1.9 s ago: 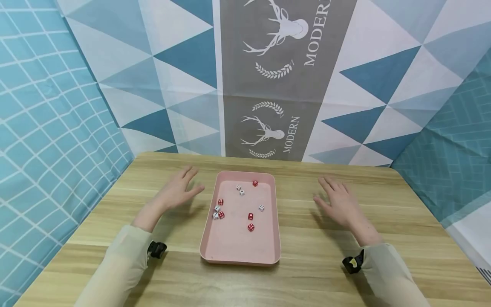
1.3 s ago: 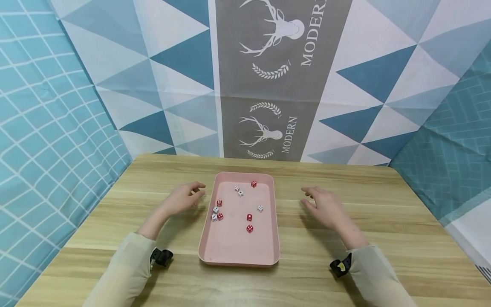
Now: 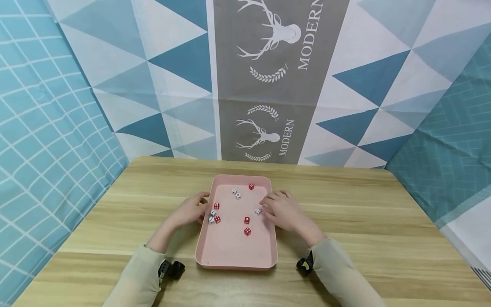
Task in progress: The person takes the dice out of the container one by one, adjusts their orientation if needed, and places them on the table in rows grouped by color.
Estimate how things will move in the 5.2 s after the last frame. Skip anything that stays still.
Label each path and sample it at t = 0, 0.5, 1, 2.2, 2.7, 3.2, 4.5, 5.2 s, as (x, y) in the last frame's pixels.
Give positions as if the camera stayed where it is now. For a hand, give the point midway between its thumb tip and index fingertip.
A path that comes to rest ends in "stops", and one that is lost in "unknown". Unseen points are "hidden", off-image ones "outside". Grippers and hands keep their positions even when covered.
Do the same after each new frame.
white die: (259, 211) (257, 210) (259, 211) (282, 191) (290, 192) stops
right hand: (257, 209) (253, 211) (255, 215) (278, 191) (287, 193) (290, 196) (288, 197) (265, 206)

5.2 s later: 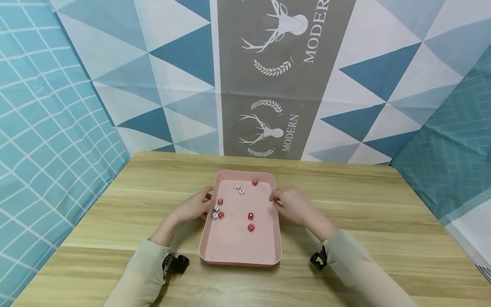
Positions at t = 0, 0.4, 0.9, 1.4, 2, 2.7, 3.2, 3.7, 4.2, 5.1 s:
red die: (251, 228) (251, 228) (251, 228) (252, 226) (260, 213) (282, 197) (299, 193) (309, 189) stops
right hand: (268, 203) (254, 214) (246, 227) (247, 230) (256, 217) (278, 200) (295, 194) (305, 192) stops

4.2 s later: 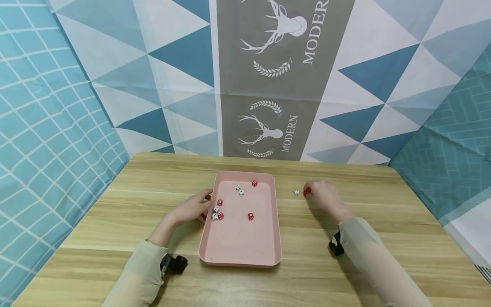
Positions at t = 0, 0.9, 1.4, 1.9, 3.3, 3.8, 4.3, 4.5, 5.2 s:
red die: (250, 216) (250, 216) (250, 216) (250, 216) (250, 216) (252, 217) (252, 215) (255, 214) (271, 201)
right hand: (303, 195) (304, 193) (303, 191) (284, 191) (246, 218) (247, 224) (247, 220) (249, 218) (266, 204)

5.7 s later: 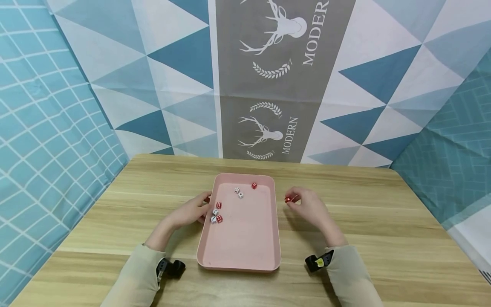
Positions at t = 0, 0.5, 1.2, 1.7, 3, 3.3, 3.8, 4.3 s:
red die: (288, 200) (301, 199) (309, 201) (309, 202) hidden hidden (309, 202) (309, 202)
right hand: (282, 202) (296, 201) (305, 204) (306, 204) (275, 188) (264, 185) (251, 189) (250, 190)

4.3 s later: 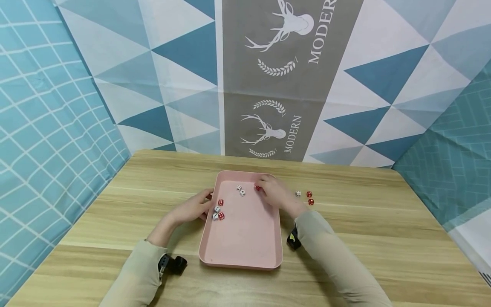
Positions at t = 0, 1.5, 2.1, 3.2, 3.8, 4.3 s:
red die: (258, 188) (277, 193) (296, 197) (313, 208) stops
right hand: (253, 188) (272, 195) (292, 197) (312, 210) (312, 207) (300, 198)

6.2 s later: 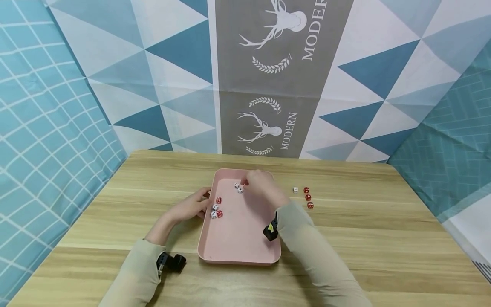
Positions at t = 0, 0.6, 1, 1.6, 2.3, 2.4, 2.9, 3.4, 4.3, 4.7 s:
white die: (240, 189) (240, 191) (243, 191) (252, 185) (271, 186) (274, 186) (286, 190) (293, 193) (297, 195) (297, 195)
right hand: (239, 186) (237, 193) (240, 193) (246, 187) (266, 188) (268, 188) (282, 191) (289, 194) (295, 196) (294, 196)

